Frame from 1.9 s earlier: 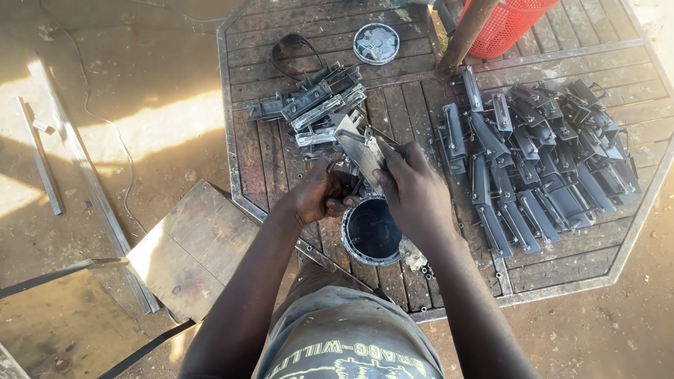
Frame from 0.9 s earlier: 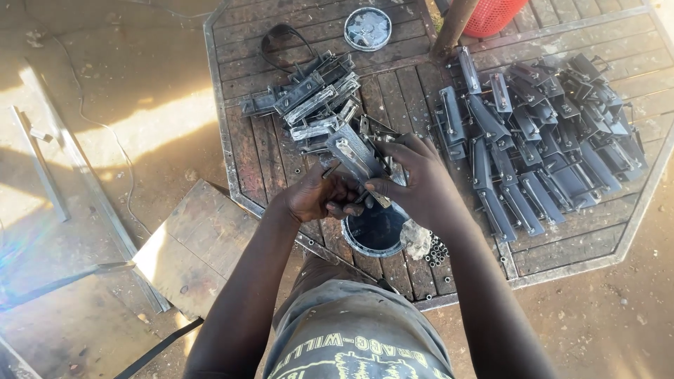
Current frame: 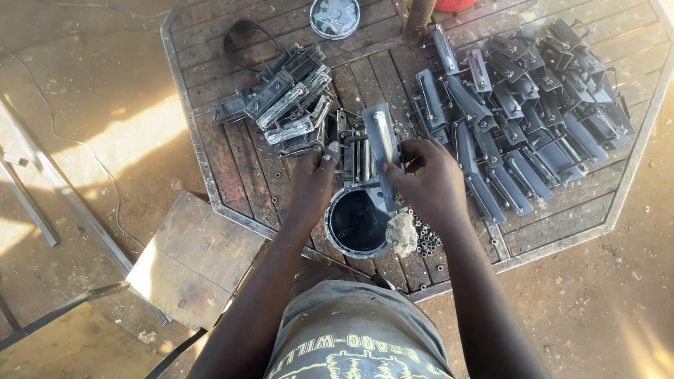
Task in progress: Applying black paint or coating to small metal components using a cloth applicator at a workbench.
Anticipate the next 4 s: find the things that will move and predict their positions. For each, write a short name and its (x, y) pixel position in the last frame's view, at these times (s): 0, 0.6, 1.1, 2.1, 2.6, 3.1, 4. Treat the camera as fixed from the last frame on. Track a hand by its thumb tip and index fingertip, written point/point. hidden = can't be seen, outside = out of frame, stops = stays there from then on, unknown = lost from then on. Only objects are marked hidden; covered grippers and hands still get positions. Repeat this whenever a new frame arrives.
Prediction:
dark-coated metal bracket with rod: (382, 153) (385, 147) (390, 149) (421, 148) (450, 79) (470, 20) (464, 34)
left hand: (330, 150)/(340, 169) (376, 148)/(350, 143) (380, 175)/(354, 161) (336, 168)/(337, 180) (358, 140)/(355, 157) (373, 142)/(372, 148) (346, 149)/(339, 153)
right hand: (385, 165)/(405, 151) (387, 159)/(405, 144) (394, 164)/(408, 147) (417, 161)/(436, 154) (444, 84)/(453, 84) (471, 24)/(476, 32) (369, 140)/(384, 136)

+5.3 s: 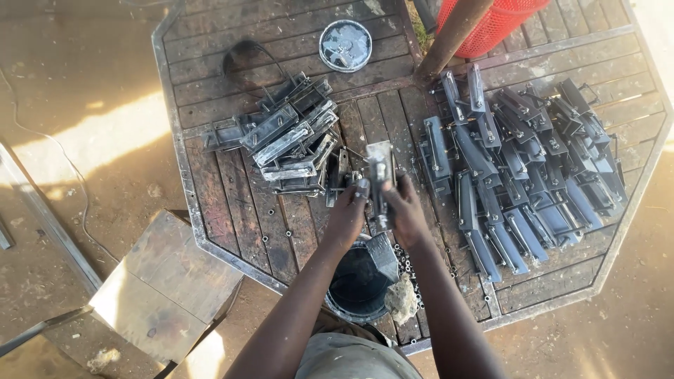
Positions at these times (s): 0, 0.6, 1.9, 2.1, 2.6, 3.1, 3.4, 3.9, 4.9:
metal bracket with holes: (379, 181) (355, 182) (367, 165) (321, 158) (356, 194) (398, 199) (389, 213) (332, 227) (283, 231)
paintbrush with cloth-wrapped handle: (397, 288) (397, 288) (397, 288) (397, 288) (397, 288) (397, 288) (397, 288) (397, 275) (352, 264)
left hand: (367, 185)/(372, 188) (362, 177)/(360, 172) (378, 179)/(368, 170) (321, 164)/(311, 159) (356, 192)/(357, 188) (343, 222)/(358, 254) (351, 246)/(357, 259) (305, 251)/(311, 260) (259, 276)/(258, 277)
right hand: (378, 186)/(382, 170) (380, 205)/(376, 203) (413, 221)/(415, 220) (427, 219)/(431, 214) (399, 226)/(394, 215) (397, 237)/(392, 210) (391, 259)/(388, 216) (393, 303)/(407, 281) (356, 280)/(355, 259)

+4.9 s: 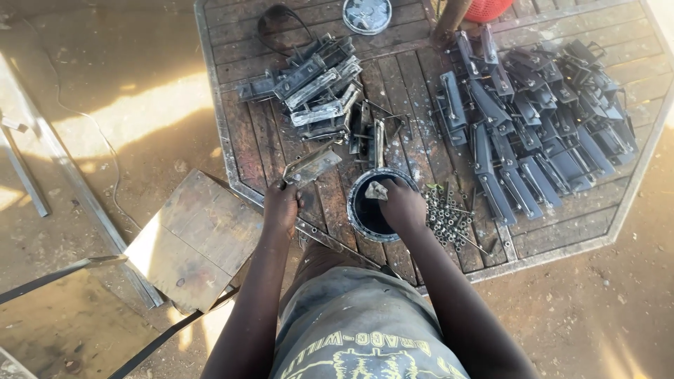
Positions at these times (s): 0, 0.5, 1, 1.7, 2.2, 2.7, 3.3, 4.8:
metal bracket with holes: (314, 165) (312, 159) (329, 159) (349, 161) (374, 175) (377, 169) (374, 180) (370, 179)
paintbrush with cloth-wrapped handle: (377, 193) (377, 190) (403, 196) (454, 193) (441, 181) (460, 174) (453, 185) (473, 194)
left hand: (296, 190)/(295, 190) (290, 181)/(293, 181) (308, 181)/(313, 184) (316, 180)/(325, 174) (342, 182)/(350, 183) (343, 174)/(351, 173) (334, 185)/(339, 178) (335, 183)/(339, 195)
right hand: (382, 202)/(381, 185) (378, 202)/(383, 187) (398, 206)/(404, 200) (466, 183)/(457, 190) (451, 170)/(441, 177) (468, 165)/(463, 172) (458, 173)/(454, 181) (477, 187)/(473, 189)

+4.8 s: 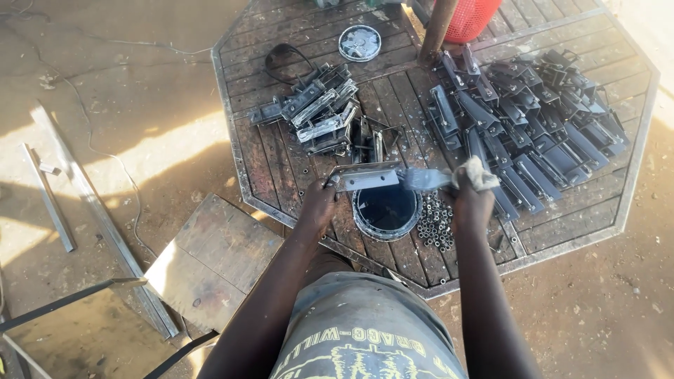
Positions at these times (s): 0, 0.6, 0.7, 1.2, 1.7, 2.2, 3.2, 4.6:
metal bracket with holes: (368, 177) (359, 166) (360, 167) (360, 162) (362, 156) (367, 152) (362, 140) (386, 131)
paintbrush with cloth-wrapped handle: (460, 177) (414, 168) (399, 166) (399, 165) (410, 148) (415, 146) (409, 158) (478, 137)
left hand: (335, 183)/(340, 194) (331, 173)/(342, 181) (338, 172)/(348, 178) (340, 169)/(347, 177) (342, 167)/(348, 172) (346, 163)/(355, 170) (346, 156)/(348, 156) (358, 142)/(356, 141)
right hand: (463, 171)/(462, 175) (402, 176)/(414, 160) (389, 175)/(398, 161) (398, 185)/(398, 157) (402, 158)/(406, 142) (404, 158)/(423, 139) (402, 161)/(411, 152) (463, 145)/(475, 136)

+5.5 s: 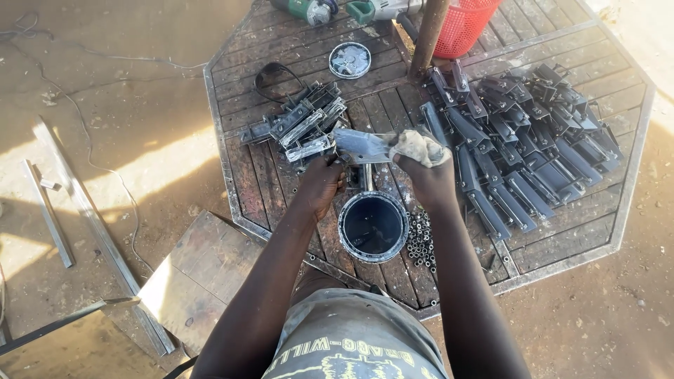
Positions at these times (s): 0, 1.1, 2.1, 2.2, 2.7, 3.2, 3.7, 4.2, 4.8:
metal bracket with holes: (356, 151) (363, 146) (348, 176) (348, 176) (346, 177) (345, 174) (354, 176) stops
paintbrush with cloth-wrapped handle: (404, 148) (474, 147) (412, 163) (393, 161) (378, 172) (454, 156) (442, 163) (395, 168) (415, 166)
left hand: (343, 164)/(340, 159) (326, 157)/(333, 159) (304, 188)/(315, 182) (311, 184)/(321, 179) (313, 188)/(320, 181) (305, 176)/(314, 169) (319, 172)/(328, 161) (328, 183)/(338, 176) (326, 183)/(330, 184)
right hand: (385, 158)/(396, 140) (473, 149)/(481, 138) (412, 161)/(417, 152) (391, 161)/(396, 153) (383, 162)/(392, 155) (453, 156)/(462, 152) (449, 156)/(452, 155) (389, 173)/(389, 163) (401, 169)/(406, 157)

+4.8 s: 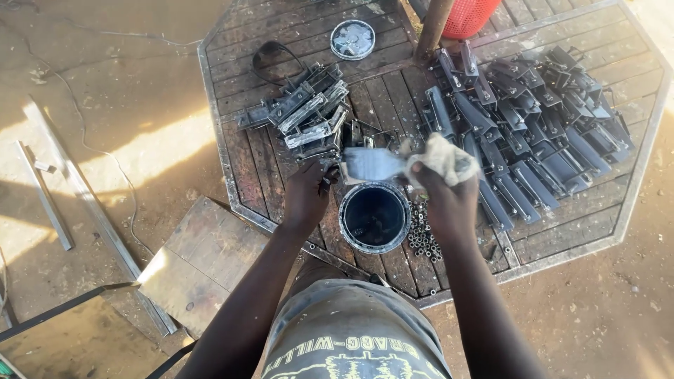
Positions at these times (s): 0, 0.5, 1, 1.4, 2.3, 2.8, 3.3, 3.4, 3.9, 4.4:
metal bracket with holes: (360, 168) (360, 169) (364, 172) (334, 192) (258, 221) (286, 206) (331, 192) (340, 194) (351, 182) (358, 180)
paintbrush with cloth-wrapped handle: (423, 163) (436, 156) (407, 179) (482, 175) (375, 203) (411, 195) (434, 193) (431, 187) (430, 176) (425, 190)
left hand: (327, 174)/(331, 175) (325, 167)/(332, 161) (326, 177)/(332, 174) (297, 189)/(308, 184) (236, 227)/(237, 223) (254, 218)/(262, 217) (292, 192)/(300, 193) (302, 187)/(311, 190) (322, 175)/(326, 182) (313, 172)/(319, 178)
right hand: (409, 165)/(414, 153) (437, 153)/(443, 146) (398, 189)/(402, 179) (479, 175)/(487, 167) (375, 213)/(384, 199) (402, 207)/(408, 198) (434, 191)/(439, 188) (432, 186)/(436, 179) (431, 174)/(438, 165) (419, 193)/(430, 184)

